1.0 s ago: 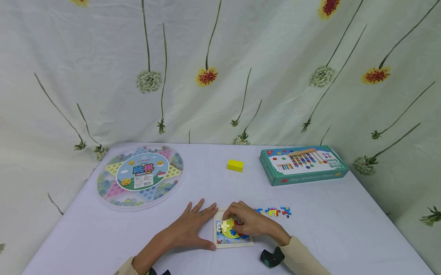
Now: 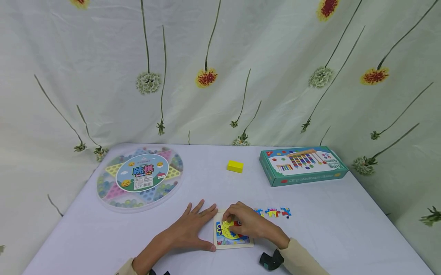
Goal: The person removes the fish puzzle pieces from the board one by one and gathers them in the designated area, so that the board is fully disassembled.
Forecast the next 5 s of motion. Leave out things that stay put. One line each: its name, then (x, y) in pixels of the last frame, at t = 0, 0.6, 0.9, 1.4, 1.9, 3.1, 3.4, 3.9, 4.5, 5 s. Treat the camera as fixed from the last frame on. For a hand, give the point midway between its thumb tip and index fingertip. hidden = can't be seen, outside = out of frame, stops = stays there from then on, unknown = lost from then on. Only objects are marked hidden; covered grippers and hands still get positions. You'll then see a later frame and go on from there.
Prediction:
yellow and blue fish-tail puzzle piece: (222, 228) (222, 227) (222, 227) (221, 226) (221, 226) (241, 224) (250, 223) (259, 226) stops
right hand: (217, 224) (217, 224) (217, 224) (216, 223) (216, 223) (237, 221) (244, 221) (255, 223) (257, 224) (258, 225)

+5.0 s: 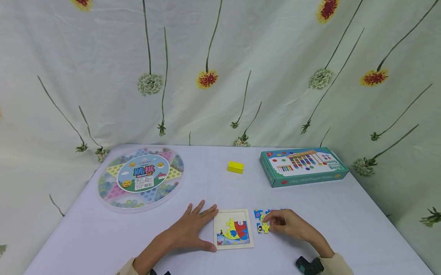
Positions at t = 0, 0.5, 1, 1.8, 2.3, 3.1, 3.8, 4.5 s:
right hand: (258, 225) (258, 225) (253, 217) (226, 218) (226, 222) stops

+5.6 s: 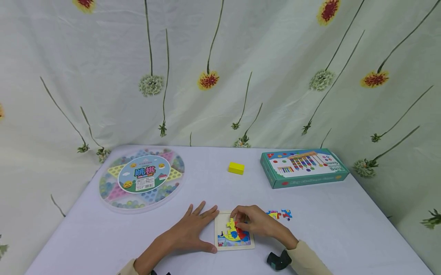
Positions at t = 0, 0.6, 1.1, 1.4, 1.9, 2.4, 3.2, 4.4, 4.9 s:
yellow fish-body puzzle piece: (233, 228) (232, 228) (235, 229) (239, 229) (248, 227) (255, 227) (266, 225) (277, 227) (277, 227)
right hand: (224, 222) (223, 221) (226, 223) (231, 223) (240, 223) (246, 221) (258, 220) (270, 221) (269, 222)

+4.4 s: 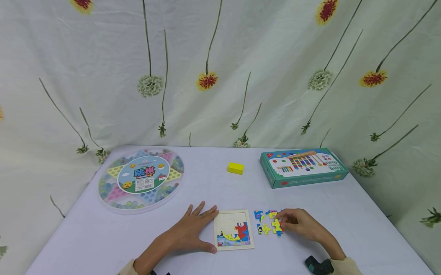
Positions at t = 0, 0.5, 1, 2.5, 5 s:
right hand: (269, 221) (269, 221) (268, 221) (267, 220) (232, 228)

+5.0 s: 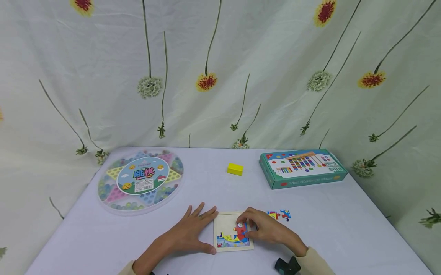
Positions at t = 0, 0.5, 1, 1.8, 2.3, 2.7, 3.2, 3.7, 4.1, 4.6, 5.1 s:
red fish-head puzzle piece: (241, 229) (241, 229) (242, 229) (241, 227) (241, 225) (243, 224) (249, 221) (258, 219) (263, 220) (271, 221) (278, 224)
right hand: (231, 229) (231, 228) (231, 229) (231, 228) (232, 225) (234, 223) (240, 221) (250, 219) (255, 219) (263, 220) (270, 223)

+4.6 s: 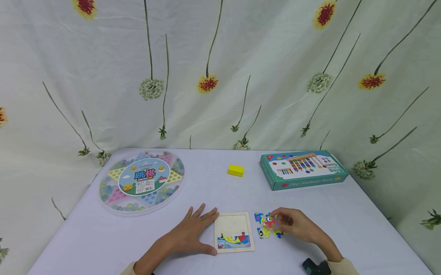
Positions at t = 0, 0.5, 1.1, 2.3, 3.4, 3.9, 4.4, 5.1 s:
red fish-head puzzle piece: (271, 222) (279, 225) (288, 228) (291, 230) stops
right hand: (263, 221) (270, 224) (280, 227) (283, 230) (273, 216) (245, 216) (222, 225) (216, 233)

